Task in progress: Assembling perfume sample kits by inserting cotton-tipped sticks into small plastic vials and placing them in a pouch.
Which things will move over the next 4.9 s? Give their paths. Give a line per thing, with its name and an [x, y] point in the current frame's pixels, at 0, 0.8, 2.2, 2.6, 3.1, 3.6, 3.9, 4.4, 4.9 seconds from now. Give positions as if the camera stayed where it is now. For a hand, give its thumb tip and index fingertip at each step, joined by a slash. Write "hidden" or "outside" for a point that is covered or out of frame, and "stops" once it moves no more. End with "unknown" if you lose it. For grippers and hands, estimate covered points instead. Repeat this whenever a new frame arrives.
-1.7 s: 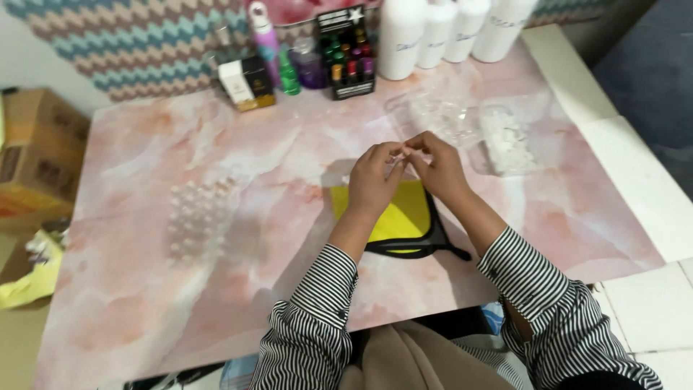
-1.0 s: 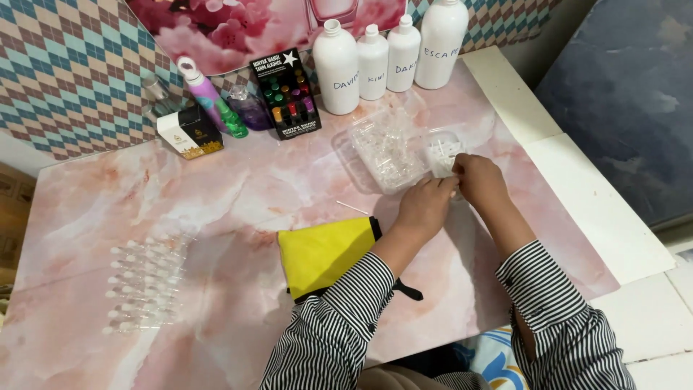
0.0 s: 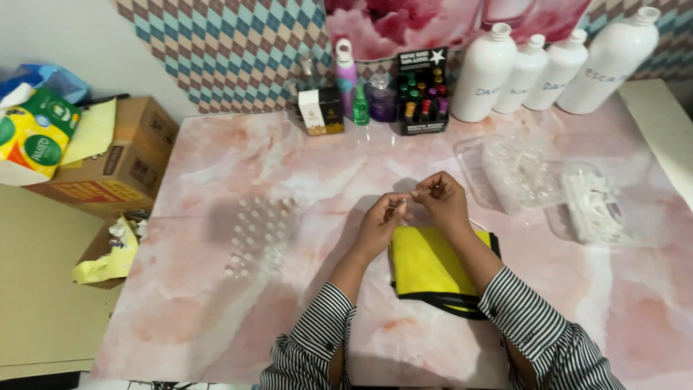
small clear vial: [398, 206] [395, 202] [397, 201] [399, 199] [403, 192] [323, 205] [303, 204] [302, 206] [296, 206]
white vial cap with applicator stick: [417, 194] [409, 195] [402, 197] [403, 192] [409, 188] [324, 201] [302, 199] [302, 200] [296, 203]
left hand: [405, 207]/[409, 197] [392, 200]/[395, 193] [398, 201]/[397, 193] [393, 197]/[393, 191] [387, 199]/[390, 189] [312, 224]/[304, 215] [294, 223]/[286, 215] [291, 224]/[280, 222] [334, 221]/[312, 211]
right hand: [416, 195]/[426, 186] [413, 192]/[414, 181] [395, 213]/[400, 187] [399, 206]/[398, 183] [398, 197]/[404, 188] [319, 212]/[315, 199] [306, 214]/[304, 203] [302, 218]/[299, 205] [360, 206]/[359, 192]

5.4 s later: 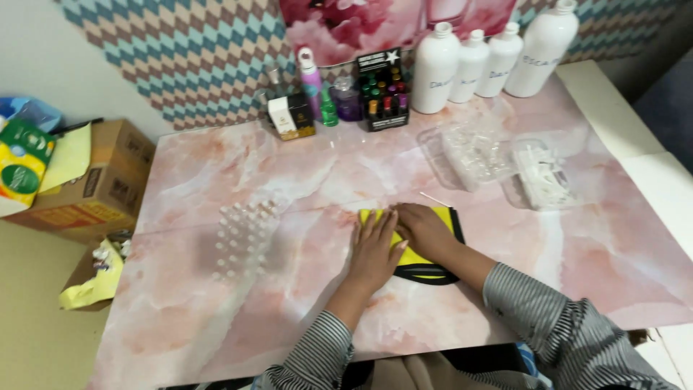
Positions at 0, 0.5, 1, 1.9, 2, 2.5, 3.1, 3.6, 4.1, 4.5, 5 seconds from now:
small clear vial: hidden hidden hidden [455, 153] [443, 159] [387, 183] [369, 177] stops
white cotton swab: [435, 199] hidden hidden hidden hidden hidden [399, 164] [396, 167] [384, 176] stops
left hand: [405, 242]/[395, 211] [424, 226]/[416, 195] [479, 175]/[480, 157] [460, 158]/[458, 144] [449, 156]/[450, 152] [394, 182]/[392, 179] [376, 178]/[371, 170] [378, 182]/[372, 176] stops
right hand: [395, 227]/[392, 214] [408, 210]/[406, 202] [473, 170]/[467, 153] [471, 158]/[476, 149] [444, 169]/[449, 160] [428, 198]/[419, 186] [397, 164]/[397, 160] [403, 159]/[411, 157] [389, 171]/[397, 167] stops

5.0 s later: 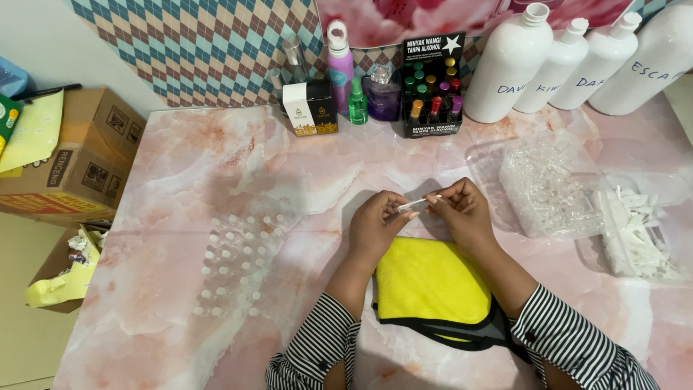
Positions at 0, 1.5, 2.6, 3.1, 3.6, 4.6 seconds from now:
white cotton swab: [419, 202] [424, 197] [424, 202] [436, 196] [426, 200] [420, 197]
left hand: [413, 214]/[406, 204] [414, 214]/[408, 203] [413, 209]/[408, 197] [401, 199]/[408, 209] [414, 213]/[409, 205] [409, 209]/[405, 197]
right hand: [429, 197]/[443, 195] [436, 194]/[449, 192] [435, 194]/[445, 193] [449, 185]/[458, 186] [436, 192]/[449, 197] [432, 195]/[441, 189]

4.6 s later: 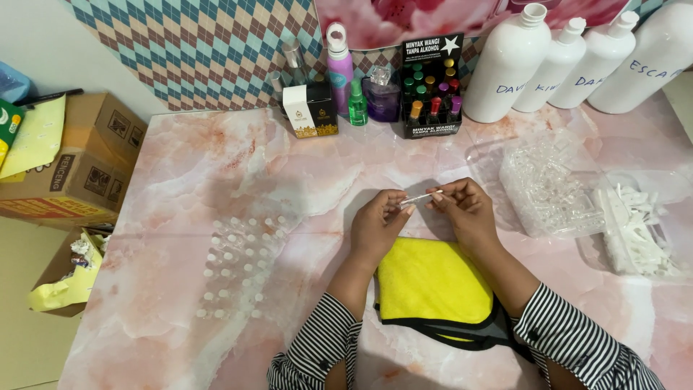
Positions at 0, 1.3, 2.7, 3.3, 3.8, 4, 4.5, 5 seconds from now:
right hand: [433, 195]/[442, 189] [452, 186]/[461, 188] [437, 195]/[451, 189] [425, 203]/[435, 199] stops

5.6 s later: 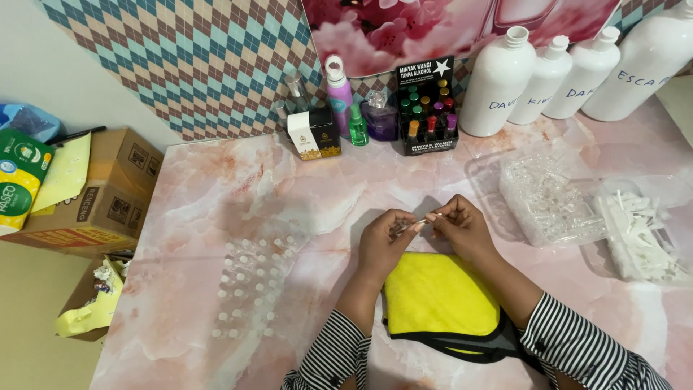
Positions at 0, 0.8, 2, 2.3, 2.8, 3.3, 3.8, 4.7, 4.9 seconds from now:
white cotton swab: [424, 221] [426, 219] [435, 211] [436, 210] [432, 215] [435, 215] [430, 218] [429, 219] [436, 212]
left hand: [418, 226]/[415, 221] [418, 227]/[418, 214] [414, 221]/[418, 211] [411, 221]/[418, 213] [418, 226]/[414, 213] [414, 222]/[413, 213] [423, 229]/[415, 216] [405, 217]/[414, 211] [410, 219]/[413, 211]
right hand: [429, 216]/[438, 214] [434, 211]/[444, 212] [449, 201]/[458, 204] [443, 203]/[455, 204] [441, 204]/[451, 206] [442, 205]/[453, 208] [437, 208]/[450, 210] [436, 210]/[448, 210] [445, 203]/[458, 207]

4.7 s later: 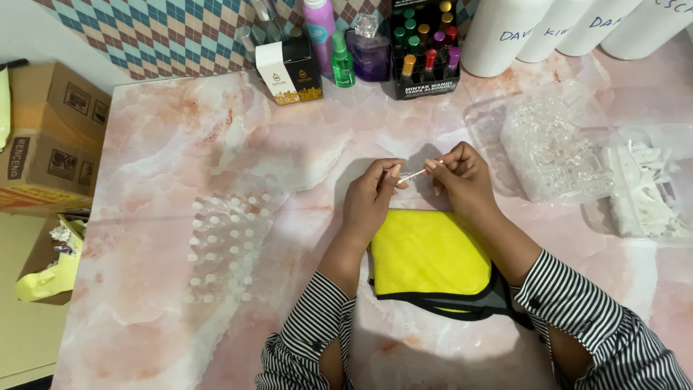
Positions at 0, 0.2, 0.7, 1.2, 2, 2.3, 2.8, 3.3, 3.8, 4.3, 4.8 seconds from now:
white cotton swab: [420, 172] [428, 164] [420, 173] [424, 170] [433, 164] [427, 168] stops
left hand: [395, 170]/[404, 163] [400, 173]/[403, 163] [410, 185]/[399, 162] [403, 176]/[404, 165] [398, 171]/[405, 166] [398, 172]/[406, 167] [397, 171]/[404, 171] [398, 169]/[405, 173] [412, 184]/[404, 169] [409, 184]/[403, 168] [400, 173]/[406, 164]
right hand: [429, 162]/[441, 162] [439, 154]/[453, 159] [426, 163]/[441, 165] [428, 160]/[443, 163] [443, 150]/[456, 154] [437, 155]/[450, 157] [427, 161]/[440, 161] [433, 160]/[448, 162] [424, 164]/[441, 160] [433, 158]/[448, 155] [428, 162]/[446, 162]

